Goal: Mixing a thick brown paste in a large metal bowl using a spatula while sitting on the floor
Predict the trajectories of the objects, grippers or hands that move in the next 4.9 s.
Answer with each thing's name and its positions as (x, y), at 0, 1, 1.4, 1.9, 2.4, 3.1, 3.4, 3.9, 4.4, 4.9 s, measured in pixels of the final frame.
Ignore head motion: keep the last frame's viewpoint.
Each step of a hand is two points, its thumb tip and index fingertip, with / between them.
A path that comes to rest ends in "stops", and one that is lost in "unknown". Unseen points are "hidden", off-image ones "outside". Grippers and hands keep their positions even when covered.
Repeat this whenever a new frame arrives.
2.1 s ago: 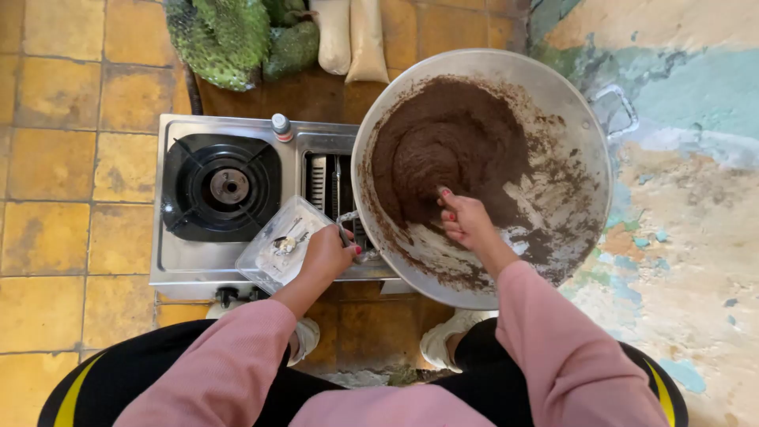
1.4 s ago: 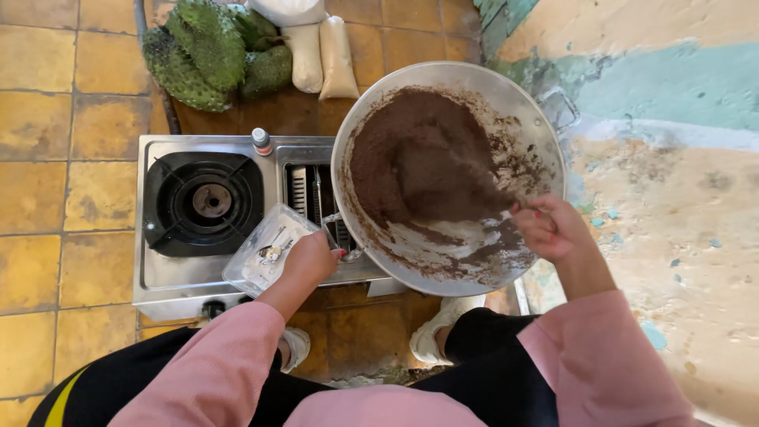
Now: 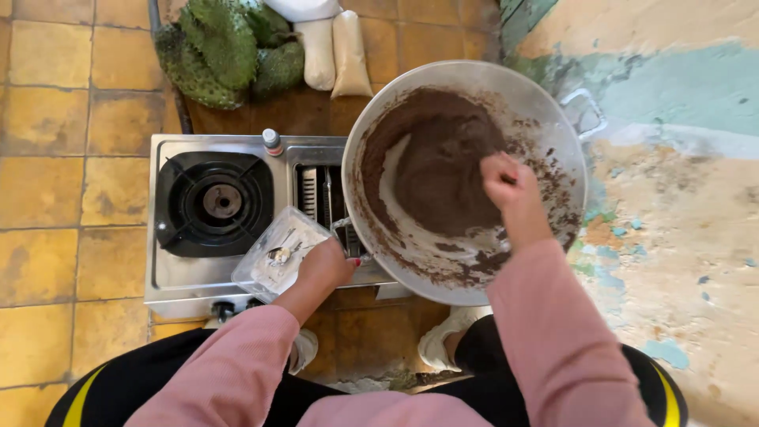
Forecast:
paste-coated metal spatula: (477, 160) (455, 187) (432, 196) (423, 216) (453, 184) (427, 223) (406, 165) (484, 155) (512, 254) (455, 217)
left hand: (358, 264)/(335, 258) (350, 254)/(336, 244) (355, 255)/(337, 239) (360, 262)/(338, 238) (361, 264)/(329, 231) (360, 260)/(345, 243) (358, 259)/(344, 244) (352, 258)/(338, 244) (360, 258)/(338, 247) (348, 254)/(342, 249)
right hand: (498, 151)/(510, 163) (457, 191)/(472, 204) (431, 226)/(436, 228) (418, 249)/(419, 251) (464, 193)/(475, 192) (447, 228)/(450, 236) (416, 167)/(407, 176) (505, 163)/(512, 170) (538, 259)/(549, 278) (464, 220)/(473, 232)

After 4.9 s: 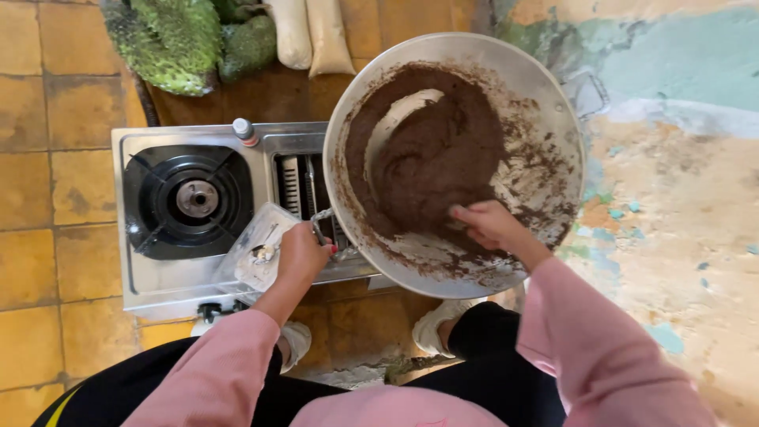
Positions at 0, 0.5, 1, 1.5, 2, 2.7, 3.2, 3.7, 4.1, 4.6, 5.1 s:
large metal wok with brown paste: (453, 165) (460, 163) (445, 175) (448, 171) (446, 173) (447, 179) (448, 168) stops
paste-coated metal spatula: (444, 206) (457, 128) (508, 241) (400, 214) (456, 110) (509, 242) (456, 182) (419, 193) (414, 240) (429, 146) (497, 233)
left hand: (333, 251)/(326, 246) (346, 251)/(333, 238) (338, 256)/(329, 243) (340, 249)/(336, 244) (338, 255)/(332, 249) (336, 254)/(317, 250) (337, 246)/(326, 237) (339, 246)/(328, 237) (340, 249)/(322, 231) (337, 246)/(314, 231) (334, 255)/(331, 242)
right hand: (453, 210)/(463, 221) (472, 133)/(475, 138) (532, 240)/(550, 255) (411, 220)/(409, 229) (482, 114)/(488, 119) (539, 246)/(552, 265) (468, 184)/(475, 200) (423, 227)/(428, 219) (417, 271)/(420, 268) (433, 177)/(438, 177) (523, 233)/(542, 242)

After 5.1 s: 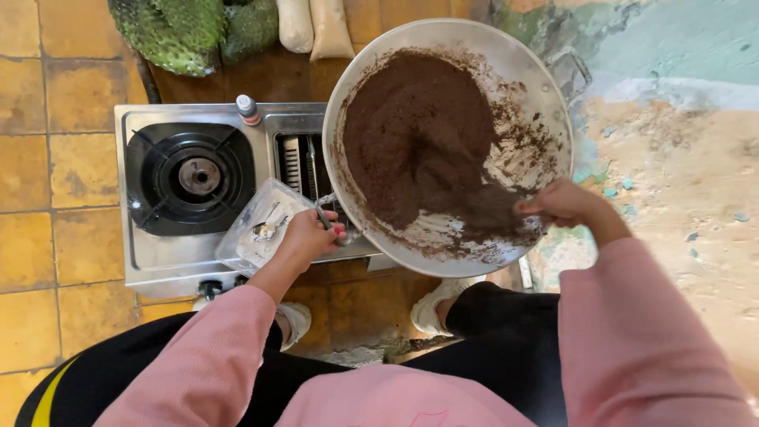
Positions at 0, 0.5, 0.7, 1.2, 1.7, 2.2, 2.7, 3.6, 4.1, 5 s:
paste-coated metal spatula: (496, 209) (404, 174) (401, 142) (481, 156) (528, 212) (443, 186) (410, 164) (420, 126) (510, 203) (422, 156)
left hand: (338, 228)/(334, 217) (341, 233)/(339, 225) (345, 238)/(340, 233) (343, 239)/(336, 232) (350, 238)/(335, 233) (343, 229)/(330, 213) (338, 226)/(328, 215) (339, 229)/(332, 225) (335, 214)/(319, 195) (319, 209)/(316, 190)
right hand: (521, 209)/(539, 217) (415, 177)/(410, 188) (405, 138)/(399, 145) (501, 159)/(508, 157) (559, 213)/(575, 229) (456, 187)/(459, 202) (419, 191)/(425, 188) (417, 155)/(417, 160) (545, 204)/(563, 219) (434, 150)/(438, 168)

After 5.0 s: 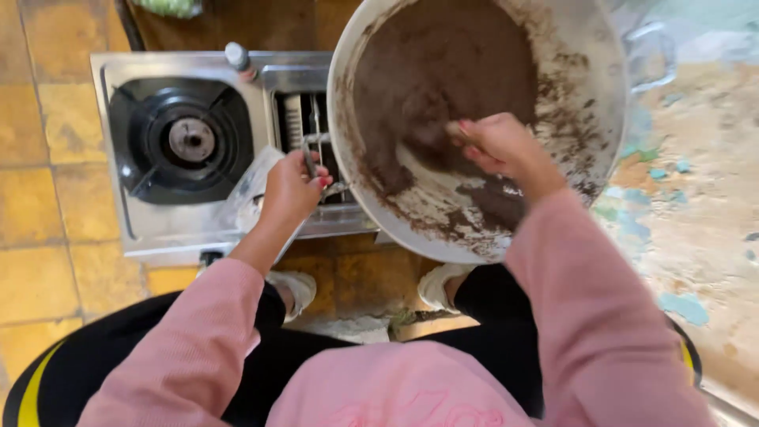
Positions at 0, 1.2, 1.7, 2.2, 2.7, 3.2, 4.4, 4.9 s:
paste-coated metal spatula: (442, 127) (537, 178) (402, 166) (470, 65) (488, 211) (490, 158) (436, 189) (485, 131)
left hand: (323, 183)/(320, 161) (320, 172)/(310, 151) (324, 184)/(321, 161) (321, 186)/(317, 169) (322, 187)/(306, 163) (321, 185)/(304, 153) (332, 192)/(327, 187) (330, 186)/(323, 175)
right hand: (457, 121)/(460, 143) (544, 206)/(550, 211) (415, 175)/(409, 189) (479, 82)/(488, 86) (510, 230)/(501, 246) (504, 166)/(515, 190) (431, 226)/(431, 230) (503, 165)/(511, 159)

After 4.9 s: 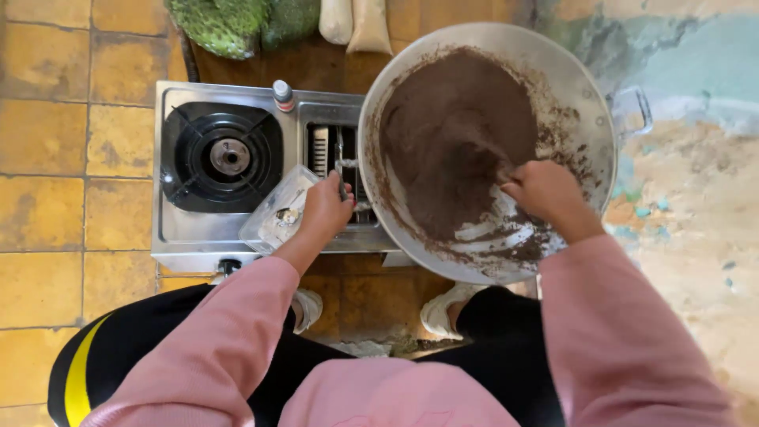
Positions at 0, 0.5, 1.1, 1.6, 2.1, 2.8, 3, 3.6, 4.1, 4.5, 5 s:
large metal wok with brown paste: (487, 153) (492, 156) (489, 152) (471, 162) (479, 155) (481, 161) (487, 147) (485, 145) (485, 144) (488, 143) (481, 153)
paste-coated metal spatula: (489, 160) (536, 232) (536, 209) (529, 203) (471, 117) (443, 233) (448, 198) (520, 186) (458, 204) (417, 136) (506, 148)
left hand: (349, 202)/(344, 193) (347, 197)/(340, 197) (348, 200)/(346, 179) (330, 182)/(329, 158) (338, 184)/(334, 157) (343, 180)/(333, 157) (339, 189)/(329, 160) (344, 194)/(333, 173) (349, 196)/(339, 169) (345, 195)/(337, 166) (343, 202)/(340, 181)
right hand: (504, 189)/(512, 185) (548, 237)/(584, 258) (551, 216)/(563, 227) (539, 210)/(554, 227) (467, 140)/(468, 137) (447, 267)/(448, 273) (436, 227)/(435, 232) (544, 199)/(558, 217) (475, 200)/(480, 211) (427, 138)/(414, 146) (508, 157)/(517, 161)

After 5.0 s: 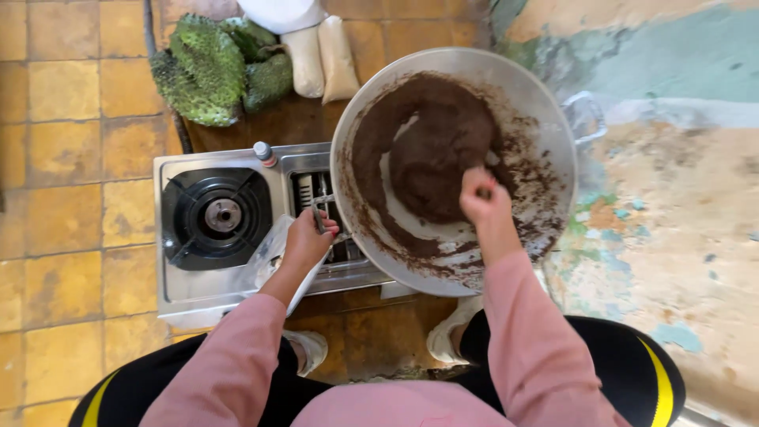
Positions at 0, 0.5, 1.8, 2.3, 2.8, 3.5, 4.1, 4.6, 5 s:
paste-coated metal spatula: (477, 164) (503, 240) (417, 234) (425, 146) (529, 173) (486, 193) (496, 190) (512, 184) (462, 229)
left hand: (331, 236)/(326, 217) (346, 261)/(335, 244) (350, 244)/(337, 239) (350, 251)/(331, 243) (348, 253)/(336, 233) (345, 254)/(336, 235) (344, 252)/(329, 230) stops
right hand: (481, 171)/(489, 174) (528, 239)/(532, 255) (420, 265)/(422, 267) (432, 165)/(437, 168) (544, 204)/(565, 214) (504, 219)/(509, 222) (511, 218)/(515, 217) (536, 212)/(543, 202) (495, 258)/(498, 248)

